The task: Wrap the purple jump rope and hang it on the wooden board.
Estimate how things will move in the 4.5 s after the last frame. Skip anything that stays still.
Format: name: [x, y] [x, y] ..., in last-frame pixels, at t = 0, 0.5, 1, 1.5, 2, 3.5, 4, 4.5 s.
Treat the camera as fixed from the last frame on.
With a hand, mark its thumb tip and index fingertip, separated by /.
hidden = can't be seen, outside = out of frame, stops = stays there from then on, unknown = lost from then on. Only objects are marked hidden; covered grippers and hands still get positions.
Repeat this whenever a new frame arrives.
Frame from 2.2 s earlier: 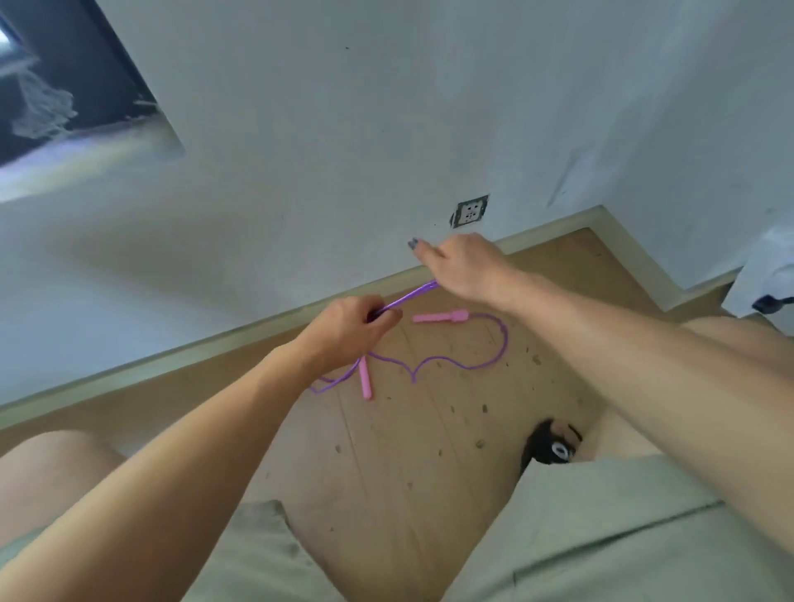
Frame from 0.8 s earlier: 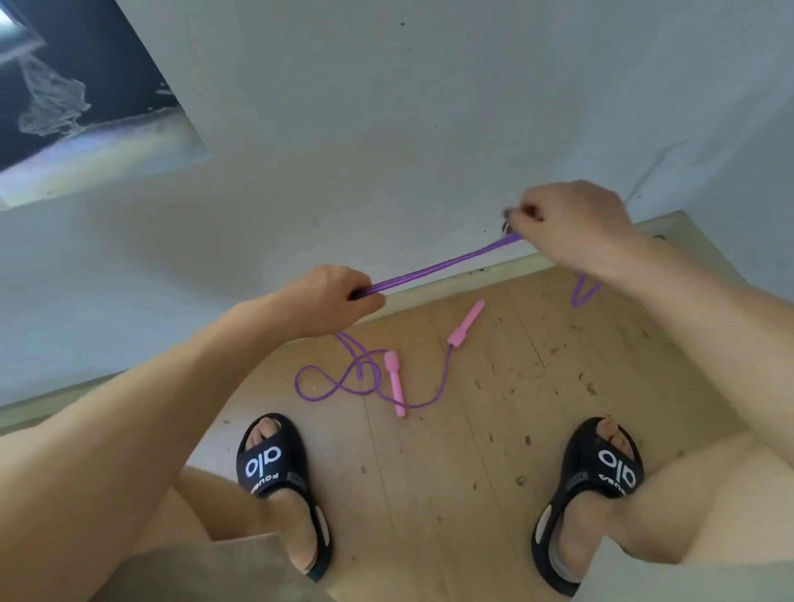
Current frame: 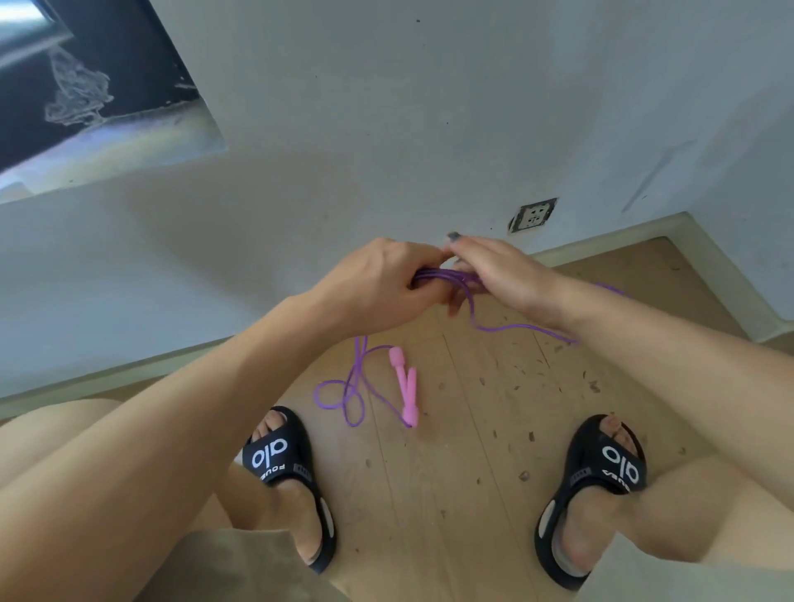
purple jump rope with pink handles: [434, 276] [434, 255] [435, 242] [425, 273] [456, 344] [480, 356] stops
left hand: [442, 276]/[419, 292] [397, 266]/[362, 284] [354, 255]/[322, 273] [410, 281]/[373, 291] [425, 297]/[391, 312] [434, 312]/[389, 303] [397, 316]/[373, 309] [406, 306]/[364, 307]
right hand: [447, 241]/[435, 279] [481, 225]/[477, 258] [511, 214]/[534, 243] [434, 255]/[469, 289] [414, 270]/[426, 305] [441, 306]/[442, 273] [458, 305]/[492, 324] [501, 341]/[474, 284]

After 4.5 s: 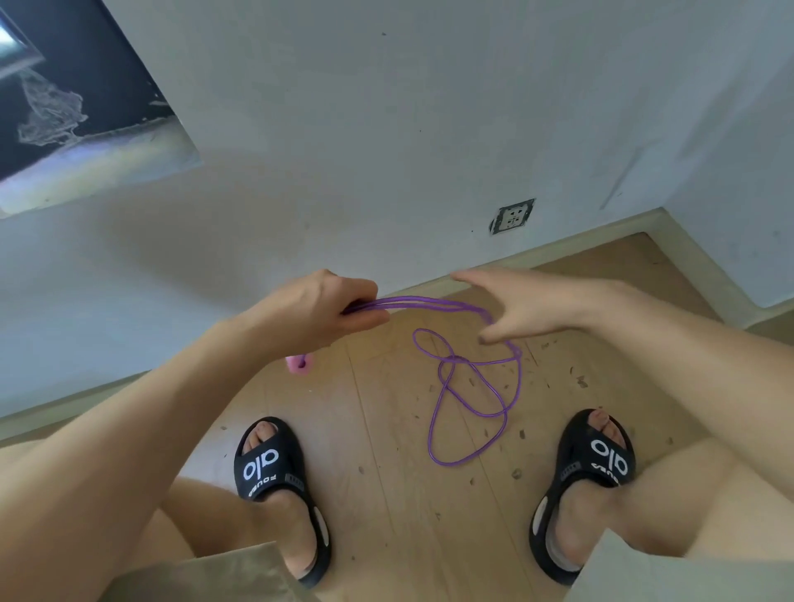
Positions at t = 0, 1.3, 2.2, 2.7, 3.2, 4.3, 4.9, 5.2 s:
purple jump rope with pink handles: [454, 359] [484, 342] [444, 360] [444, 367] [448, 359] [450, 363] [448, 358] [450, 351]
left hand: [385, 310]/[344, 312] [419, 336]/[402, 286] [379, 313]/[368, 323] [410, 339]/[407, 349] [401, 336]/[412, 320] [445, 340]/[399, 263] [398, 308]/[375, 296] [384, 299]/[364, 308]
right hand: [480, 340]/[453, 286] [450, 265]/[463, 273] [499, 261]/[500, 266] [404, 307]/[440, 330] [427, 273]/[447, 293] [413, 269]/[398, 277] [427, 244]/[429, 276] [453, 211]/[433, 253]

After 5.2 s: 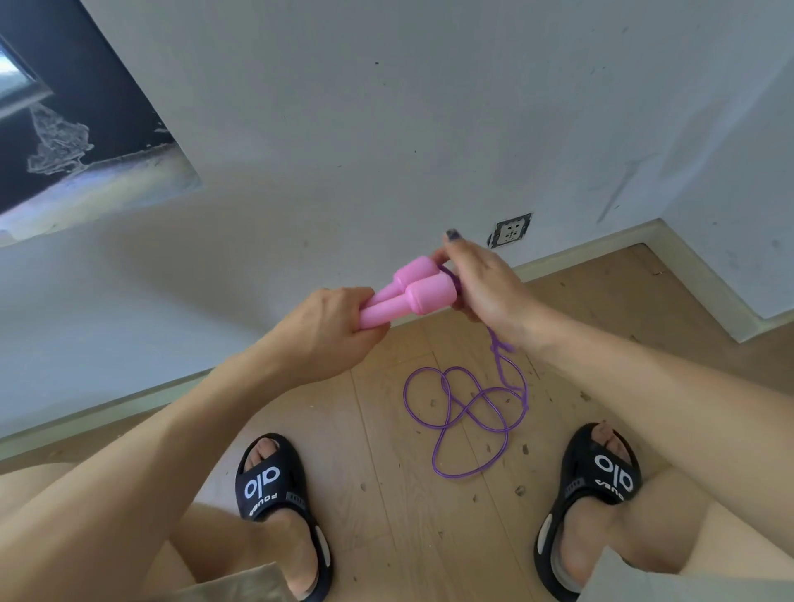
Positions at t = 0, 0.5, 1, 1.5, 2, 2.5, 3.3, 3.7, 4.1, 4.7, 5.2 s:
purple jump rope with pink handles: [447, 370] [438, 374] [444, 396] [454, 391] [435, 344] [433, 381] [442, 410] [457, 414] [404, 299] [440, 382] [388, 301]
left hand: [380, 318]/[361, 328] [382, 326]/[376, 336] [397, 370]/[389, 360] [414, 387]/[398, 379] [379, 331]/[357, 345] [387, 327]/[376, 333] [404, 392]/[397, 374] [409, 411]/[405, 391] [377, 312]/[358, 327] [405, 375]/[400, 360] [358, 327]/[348, 331]
right hand: [447, 231]/[429, 272] [443, 317]/[430, 315] [392, 348]/[411, 371] [413, 310]/[424, 333] [433, 354]/[423, 261] [436, 312]/[423, 275] [415, 380]/[437, 381] [400, 322]/[440, 333] [416, 320]/[417, 356] [397, 316]/[451, 309] [407, 345]/[421, 392]

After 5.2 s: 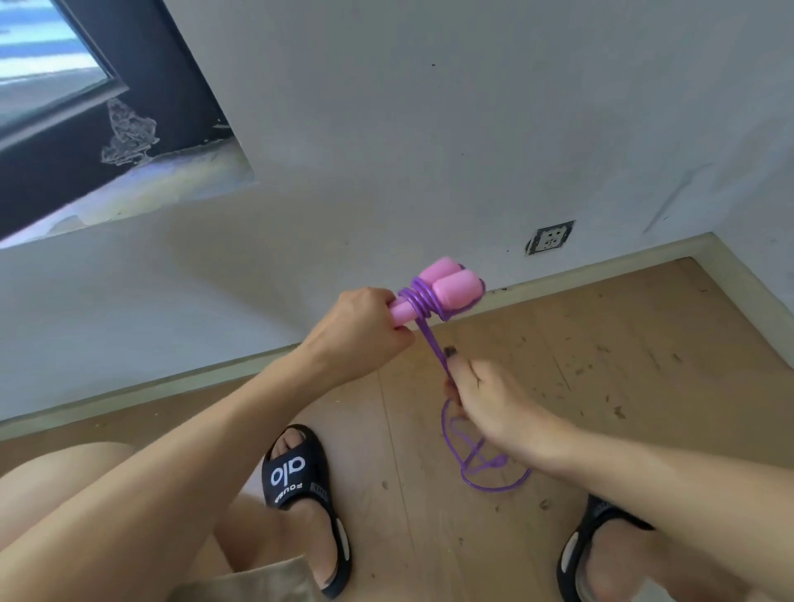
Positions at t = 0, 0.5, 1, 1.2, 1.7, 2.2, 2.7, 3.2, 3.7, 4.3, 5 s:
purple jump rope with pink handles: [429, 303] [494, 395] [435, 295] [434, 331] [492, 396] [432, 321] [481, 388] [489, 395] [426, 327] [476, 343] [477, 384]
left hand: [397, 327]/[388, 329] [444, 386]/[445, 383] [408, 325]/[397, 325] [393, 340]/[391, 341] [457, 388]/[451, 375] [399, 331]/[390, 321] [452, 404]/[440, 377] [458, 416]/[453, 387] [388, 342]/[390, 345] [449, 370]/[444, 356] [436, 385]/[434, 376]
right hand: [446, 347]/[458, 396] [437, 318]/[493, 324] [433, 341]/[457, 381] [433, 358]/[477, 402] [423, 306]/[484, 322] [417, 371]/[446, 416] [425, 288]/[487, 312] [470, 361]/[472, 365] [445, 319]/[501, 355] [453, 347]/[466, 346] [441, 302]/[504, 315]

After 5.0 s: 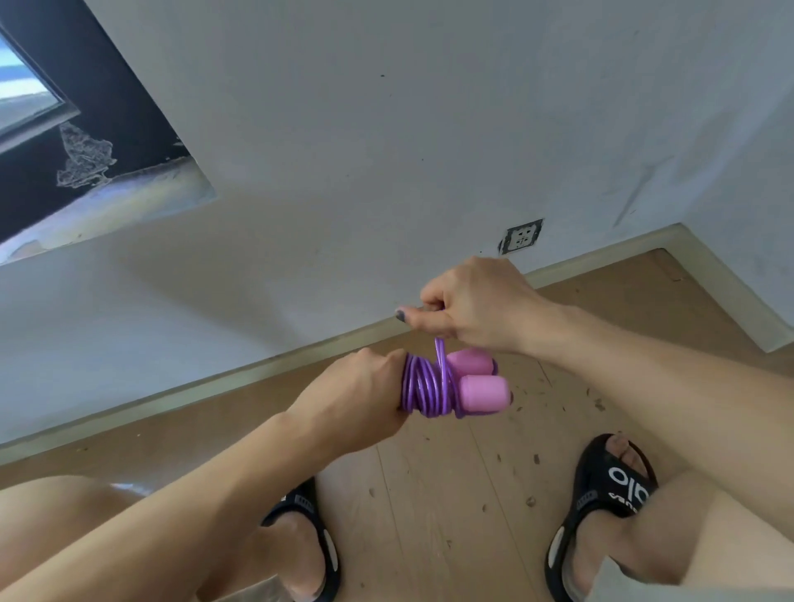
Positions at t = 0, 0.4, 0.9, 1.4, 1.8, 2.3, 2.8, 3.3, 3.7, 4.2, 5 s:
purple jump rope with pink handles: [440, 386] [393, 308] [400, 327] [403, 321] [396, 328] [383, 355] [384, 365] [370, 357] [373, 351] [376, 347] [384, 343]
left hand: [403, 389]/[401, 381] [384, 344]/[371, 346] [385, 365]/[380, 362] [417, 359]/[381, 281] [411, 341]/[392, 324] [412, 364]/[400, 349] [424, 382]/[415, 365] [408, 351]/[396, 354] [398, 352]/[386, 346] [404, 347]/[395, 335] [417, 343]/[403, 319]
right hand: [400, 307]/[462, 316] [432, 318]/[433, 334] [432, 306]/[423, 325] [421, 283]/[423, 323] [407, 309]/[414, 332] [430, 343]/[414, 342] [394, 310]/[384, 343] [392, 302]/[382, 339] [388, 342]/[408, 368] [393, 338]/[409, 340] [405, 332]/[392, 333]

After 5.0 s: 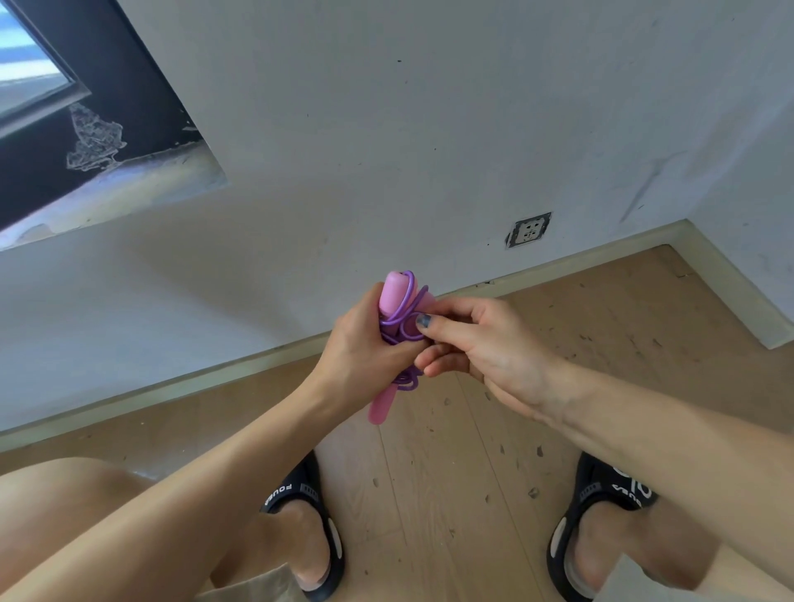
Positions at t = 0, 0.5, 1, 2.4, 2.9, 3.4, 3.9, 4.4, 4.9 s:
purple jump rope with pink handles: [398, 331] [404, 312] [402, 308] [411, 311] [405, 305] [400, 321] [400, 344] [413, 355] [417, 360]
left hand: [430, 332]/[417, 308] [424, 329]/[413, 303] [425, 321]/[401, 298] [401, 327]/[387, 309] [399, 320]/[385, 306] [405, 332]/[384, 315] [418, 367]/[394, 336] [442, 377]/[421, 350] [426, 370]/[409, 362]
right hand: [419, 320]/[407, 322] [430, 307]/[407, 312] [417, 294]/[403, 305] [416, 296]/[409, 300] [417, 291]/[411, 292] [412, 305]/[416, 301] [411, 312]/[420, 312] [405, 326]/[401, 310] [402, 319]/[449, 336]

